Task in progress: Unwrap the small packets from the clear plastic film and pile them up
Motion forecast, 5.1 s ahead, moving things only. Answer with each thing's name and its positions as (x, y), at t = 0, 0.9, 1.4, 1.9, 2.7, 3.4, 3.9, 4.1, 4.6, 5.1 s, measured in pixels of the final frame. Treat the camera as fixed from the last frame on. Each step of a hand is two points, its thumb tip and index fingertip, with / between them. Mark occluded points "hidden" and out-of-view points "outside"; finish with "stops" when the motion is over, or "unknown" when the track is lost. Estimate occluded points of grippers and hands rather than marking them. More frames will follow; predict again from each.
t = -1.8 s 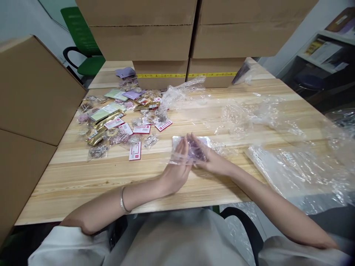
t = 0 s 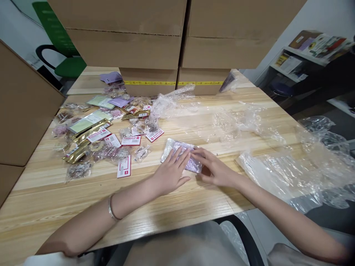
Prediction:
purple and silver packet in clear film: (182, 156) (222, 119) (241, 76) (236, 78) (231, 80) stops
clear plastic film sheet: (230, 123) (230, 123) (230, 123) (230, 123) (201, 107) (153, 150) (181, 177) (182, 182) (172, 181) (170, 180)
left hand: (190, 179)/(192, 156) (157, 142)/(160, 131) (158, 139)/(160, 138) (161, 140)/(162, 139) (148, 132)/(175, 132) (158, 164)/(154, 168) (126, 165)/(127, 155) (141, 173)/(147, 164) (115, 161)/(116, 151) (108, 128)/(93, 119)
right hand: (198, 172)/(188, 154) (238, 125)/(232, 126) (236, 71)/(238, 71) (233, 84)/(238, 81) (191, 142)/(171, 132) (170, 142)/(169, 146) (207, 136)/(207, 132) (210, 137)/(216, 124) (168, 175)/(162, 156) (168, 175)/(162, 157)

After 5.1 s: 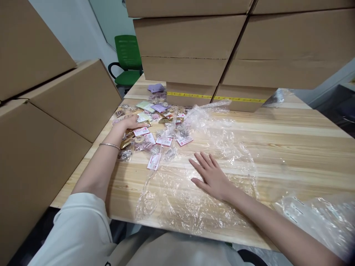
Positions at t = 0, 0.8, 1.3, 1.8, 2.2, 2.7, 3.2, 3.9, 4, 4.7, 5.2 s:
green, gold and silver foil packet: (139, 119) (174, 129) (197, 181) (198, 183) (196, 186) (206, 178) (209, 178) (209, 178) (209, 178) (205, 172) (198, 175)
clear plastic film sheet: (197, 181) (197, 181) (197, 181) (193, 183) (191, 184) (194, 183) (194, 183) (192, 166) (191, 165) (194, 163) (195, 168)
left hand: (148, 126)/(138, 117) (171, 128)/(166, 124) (168, 171)/(164, 170) (155, 168)/(153, 158) (161, 171)/(155, 158) (157, 171)/(154, 155) (140, 183)/(155, 179) (156, 159)/(153, 167) (155, 160)/(152, 163) (188, 177)/(195, 178) (176, 163)/(177, 158)
right hand: (192, 179)/(189, 160) (210, 162)/(207, 146) (240, 201)/(219, 180) (215, 179)/(214, 164) (192, 172)/(201, 166) (219, 171)/(224, 171) (254, 218)/(237, 199) (228, 168)/(232, 178) (229, 168)/(232, 175) (223, 179)/(210, 172) (225, 167)/(221, 163)

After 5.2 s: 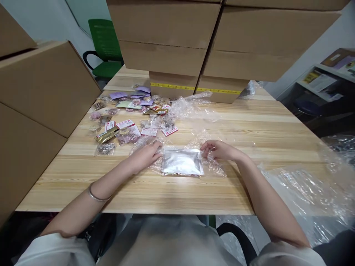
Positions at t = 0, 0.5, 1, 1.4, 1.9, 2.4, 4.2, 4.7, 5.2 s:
green, gold and silver foil packet: (182, 162) (181, 157) (183, 156) (183, 156) (178, 154) (179, 153) hidden (246, 90) (246, 90)
clear plastic film sheet: (180, 157) (178, 152) (178, 153) (175, 154) (165, 154) (176, 149) hidden (246, 90) (246, 90)
clear plastic film sheet: (186, 109) (186, 109) (186, 109) (186, 109) (186, 109) (186, 109) (186, 109) (191, 108) (179, 149)
left hand: (161, 152)/(162, 148) (168, 165)/(178, 157) (167, 154)/(172, 150) (180, 169)/(187, 161) (178, 172)/(176, 172) (179, 163)/(175, 142) (176, 144)/(177, 148) (176, 147)/(178, 148) (167, 139)/(174, 139)
right hand: (207, 152)/(203, 149) (196, 166)/(184, 156) (198, 150)/(203, 140) (200, 148)/(206, 151) (185, 164)/(178, 149) (191, 156)/(180, 151) unknown

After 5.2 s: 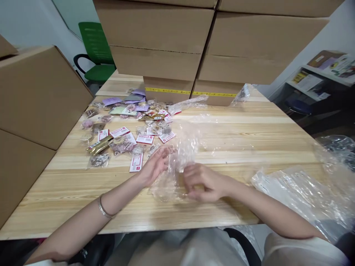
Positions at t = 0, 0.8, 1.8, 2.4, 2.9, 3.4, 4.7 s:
clear plastic film sheet: (177, 159) (178, 153) (187, 154) (188, 152) (184, 156) (188, 154) (191, 158)
small clear packet of metal clips: hidden hidden (163, 130) (163, 130) (163, 130) (155, 130) (191, 160)
left hand: (164, 149)/(172, 147) (162, 149)/(168, 150) (155, 165)/(142, 145) (162, 173)/(149, 148) (127, 134)/(125, 130) (147, 135)/(153, 123) (193, 163)/(197, 158)
right hand: (189, 191)/(200, 193) (192, 151)/(192, 144) (214, 122)/(208, 128) (206, 142)/(211, 123) (185, 162)/(182, 143) (179, 173)/(175, 155) (209, 181)/(203, 180)

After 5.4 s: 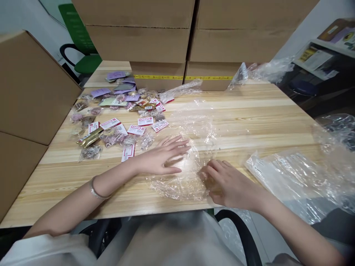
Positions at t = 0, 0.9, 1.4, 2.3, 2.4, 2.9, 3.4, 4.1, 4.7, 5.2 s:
clear plastic film sheet: (186, 159) (183, 155) (182, 148) (179, 144) (179, 145) (180, 150) (181, 152) (179, 155) (168, 154) (159, 153)
small clear packet of metal clips: hidden (182, 157) (178, 157) (176, 150) (176, 150) (177, 153) (179, 157) (179, 155) (177, 156) (169, 153)
left hand: (181, 169)/(191, 146) (178, 172)/(185, 149) (159, 152)/(153, 162) (158, 148)/(158, 152) (159, 148)/(157, 153) (155, 160)/(163, 156) (156, 156)/(166, 149) (155, 153)/(163, 145) (182, 174)/(185, 161) (155, 160)/(148, 170)
right hand: (215, 190)/(202, 178) (201, 173)/(194, 173) (194, 142)/(201, 145) (196, 144)/(197, 150) (195, 144)/(199, 152) (199, 161)/(189, 150) (199, 150)/(194, 147) (200, 149)/(203, 149) (183, 153)/(182, 149) (182, 162)/(172, 154)

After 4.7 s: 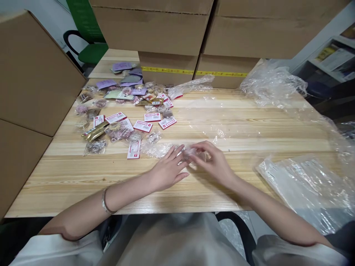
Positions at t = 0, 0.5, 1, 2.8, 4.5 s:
clear plastic film sheet: (175, 152) (165, 150) (186, 152) (262, 69) hidden
small clear packet of metal clips: (185, 155) (176, 151) (186, 152) (262, 69) hidden
crumpled clear plastic film: (271, 83) (271, 83) (271, 83) (271, 83) (177, 147)
left hand: (188, 174)/(192, 161) (162, 158)/(154, 168) (180, 161)/(185, 151) (177, 136)/(178, 132) (156, 141)/(155, 135)
right hand: (193, 154)/(191, 149) (189, 161)/(180, 153) (193, 158)/(187, 148) (266, 69)/(274, 65) (209, 115)/(199, 112)

